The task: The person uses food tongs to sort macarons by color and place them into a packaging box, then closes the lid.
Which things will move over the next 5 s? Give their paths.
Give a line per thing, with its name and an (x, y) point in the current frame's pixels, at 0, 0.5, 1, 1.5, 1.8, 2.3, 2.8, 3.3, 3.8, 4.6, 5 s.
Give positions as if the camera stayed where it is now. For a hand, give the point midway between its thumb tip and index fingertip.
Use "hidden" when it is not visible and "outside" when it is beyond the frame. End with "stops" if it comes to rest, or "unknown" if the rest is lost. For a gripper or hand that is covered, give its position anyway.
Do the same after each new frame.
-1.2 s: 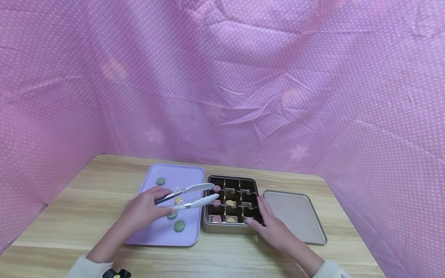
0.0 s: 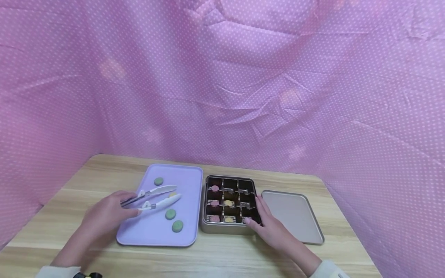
white-tipped metal food tongs: (145, 201) (139, 204) (137, 206) (143, 202) (153, 195) (177, 191) (194, 186) (202, 184) (204, 184) (191, 184) (174, 186)
yellow macaron: (172, 195) (172, 195) (171, 196) (178, 191) (187, 186) (209, 183) (224, 181) (230, 181) (232, 181) (229, 190) (229, 190)
left hand: (137, 203) (131, 208) (128, 209) (135, 204) (145, 197) (166, 191) (183, 187) (191, 183) (193, 183) (181, 185) (164, 187)

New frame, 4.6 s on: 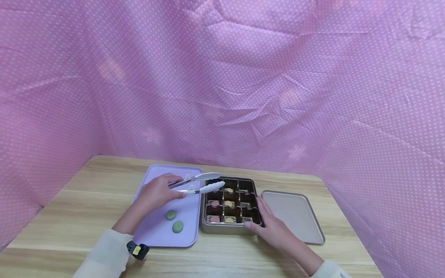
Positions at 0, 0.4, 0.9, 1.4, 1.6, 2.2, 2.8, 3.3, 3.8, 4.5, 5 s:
white-tipped metal food tongs: (191, 185) (174, 186) (152, 187) (135, 189) (132, 190) (130, 193) (130, 194) (137, 192) (156, 192) (194, 197) (213, 206)
green macaron: (158, 181) (158, 181) (158, 181) (158, 181) (158, 181) (159, 182) (159, 182) (167, 179) (188, 182) (227, 192) (246, 206)
left hand: (181, 185) (164, 187) (143, 189) (127, 190) (124, 191) (122, 195) (122, 196) (128, 194) (148, 194) (184, 198) (204, 206)

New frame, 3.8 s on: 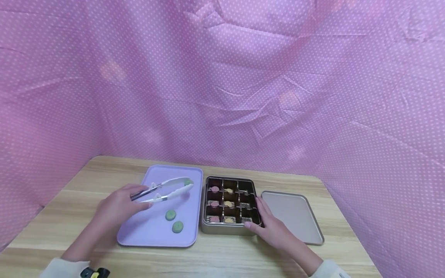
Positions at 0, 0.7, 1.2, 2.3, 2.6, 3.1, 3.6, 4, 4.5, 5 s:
white-tipped metal food tongs: (156, 192) (194, 197) (213, 206) (206, 206) (188, 209) (160, 218) (146, 230) (138, 234) (137, 234) (143, 225)
green macaron: (188, 182) (226, 192) (246, 206) (247, 220) stops
green macaron: (177, 227) (177, 227) (177, 227) (177, 227) (177, 227) (177, 227) (177, 227) (177, 227) (176, 222) (181, 213)
left hand: (149, 194) (184, 198) (204, 206) (197, 206) (180, 209) (154, 220) (138, 233) (129, 237) (127, 237) (134, 227)

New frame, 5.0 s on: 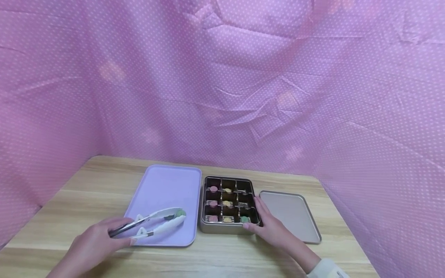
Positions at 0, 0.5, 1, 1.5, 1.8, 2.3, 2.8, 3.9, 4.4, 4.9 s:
white-tipped metal food tongs: (142, 225) (168, 208) (196, 200) (211, 195) (217, 195) (218, 195) (208, 194) (163, 208) (143, 218) (131, 225)
green macaron: (180, 213) (203, 201) (228, 198) (242, 194) (246, 195) (244, 204) stops
left hand: (133, 228) (160, 209) (186, 201) (203, 195) (208, 195) (209, 195) (200, 194) (155, 210) (134, 221) (123, 226)

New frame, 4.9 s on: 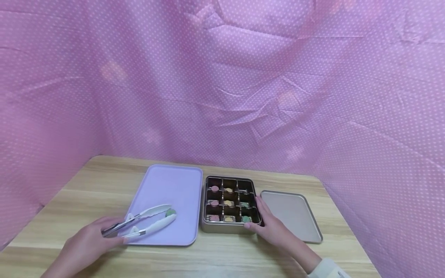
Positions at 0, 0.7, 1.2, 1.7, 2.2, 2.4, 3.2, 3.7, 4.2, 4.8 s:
white-tipped metal food tongs: (133, 225) (132, 225) (145, 211) (176, 194) (201, 189) (209, 188) (220, 183) (214, 181) (194, 179) (140, 185)
green macaron: (170, 212) (170, 211) (183, 199) (208, 187) (231, 186) (238, 186) (246, 183) (243, 191) stops
left hand: (125, 227) (122, 228) (136, 213) (168, 195) (192, 190) (200, 188) (211, 182) (206, 181) (186, 181) (133, 186)

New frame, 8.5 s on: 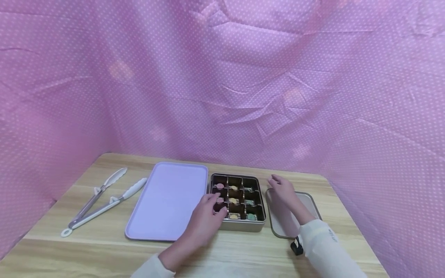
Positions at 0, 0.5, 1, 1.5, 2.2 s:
left hand: (220, 199) (250, 213) (273, 232) stops
right hand: (268, 176) (287, 179) (304, 186) (304, 191) (309, 195)

